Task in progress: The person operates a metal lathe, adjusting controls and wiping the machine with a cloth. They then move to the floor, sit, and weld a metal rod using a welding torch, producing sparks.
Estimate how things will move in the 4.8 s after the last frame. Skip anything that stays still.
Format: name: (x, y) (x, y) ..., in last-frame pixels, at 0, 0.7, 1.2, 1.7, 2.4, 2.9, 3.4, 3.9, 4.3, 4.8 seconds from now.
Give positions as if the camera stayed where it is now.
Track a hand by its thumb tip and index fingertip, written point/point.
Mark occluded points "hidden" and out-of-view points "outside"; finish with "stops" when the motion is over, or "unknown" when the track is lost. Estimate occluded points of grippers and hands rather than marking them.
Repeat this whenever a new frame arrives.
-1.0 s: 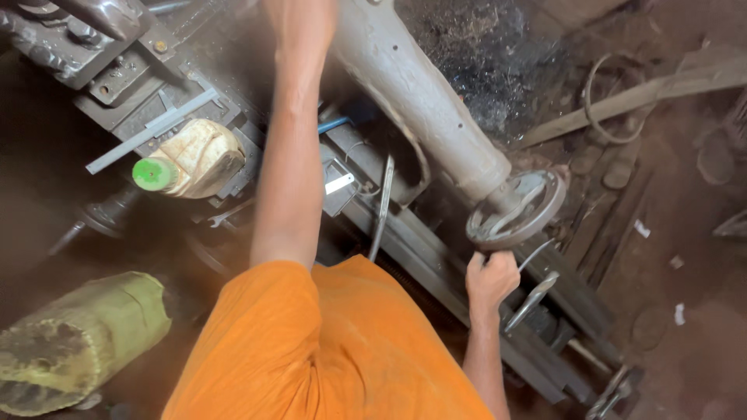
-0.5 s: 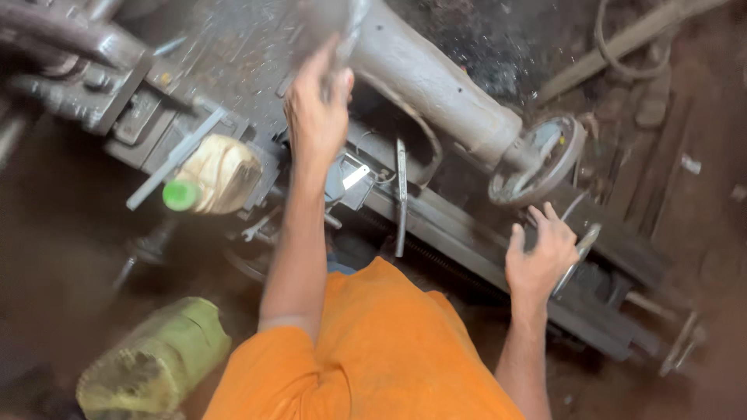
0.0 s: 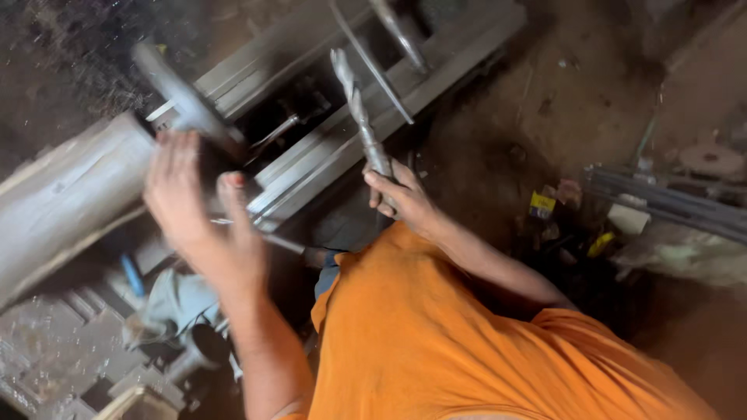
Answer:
slender twist drill bit: (363, 124) outside outside stops
thick taper-shank drill bit: (398, 31) (398, 31) (398, 31) (398, 31) (460, 122) (446, 339) (401, 419) outside outside outside
left hand: (231, 172)/(196, 136) (157, 166)/(131, 185) unknown
right hand: (368, 176)/(367, 176) outside outside (441, 0)/outside (475, 116)/(440, 128) (461, 335)/(442, 332) (415, 416)/(390, 416) outside outside outside

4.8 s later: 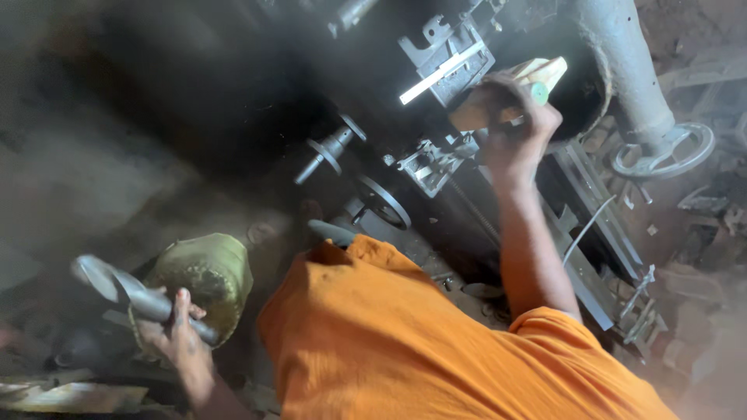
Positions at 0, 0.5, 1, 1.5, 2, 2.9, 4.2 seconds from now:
thick taper-shank drill bit: (145, 300) (93, 228) outside outside outside hidden hidden
left hand: (184, 294)/(158, 290) (88, 231)/(76, 217) outside outside unknown
right hand: (494, 97)/(489, 84) (435, 12)/(433, 0) (91, 29)/(80, 17) outside outside unknown

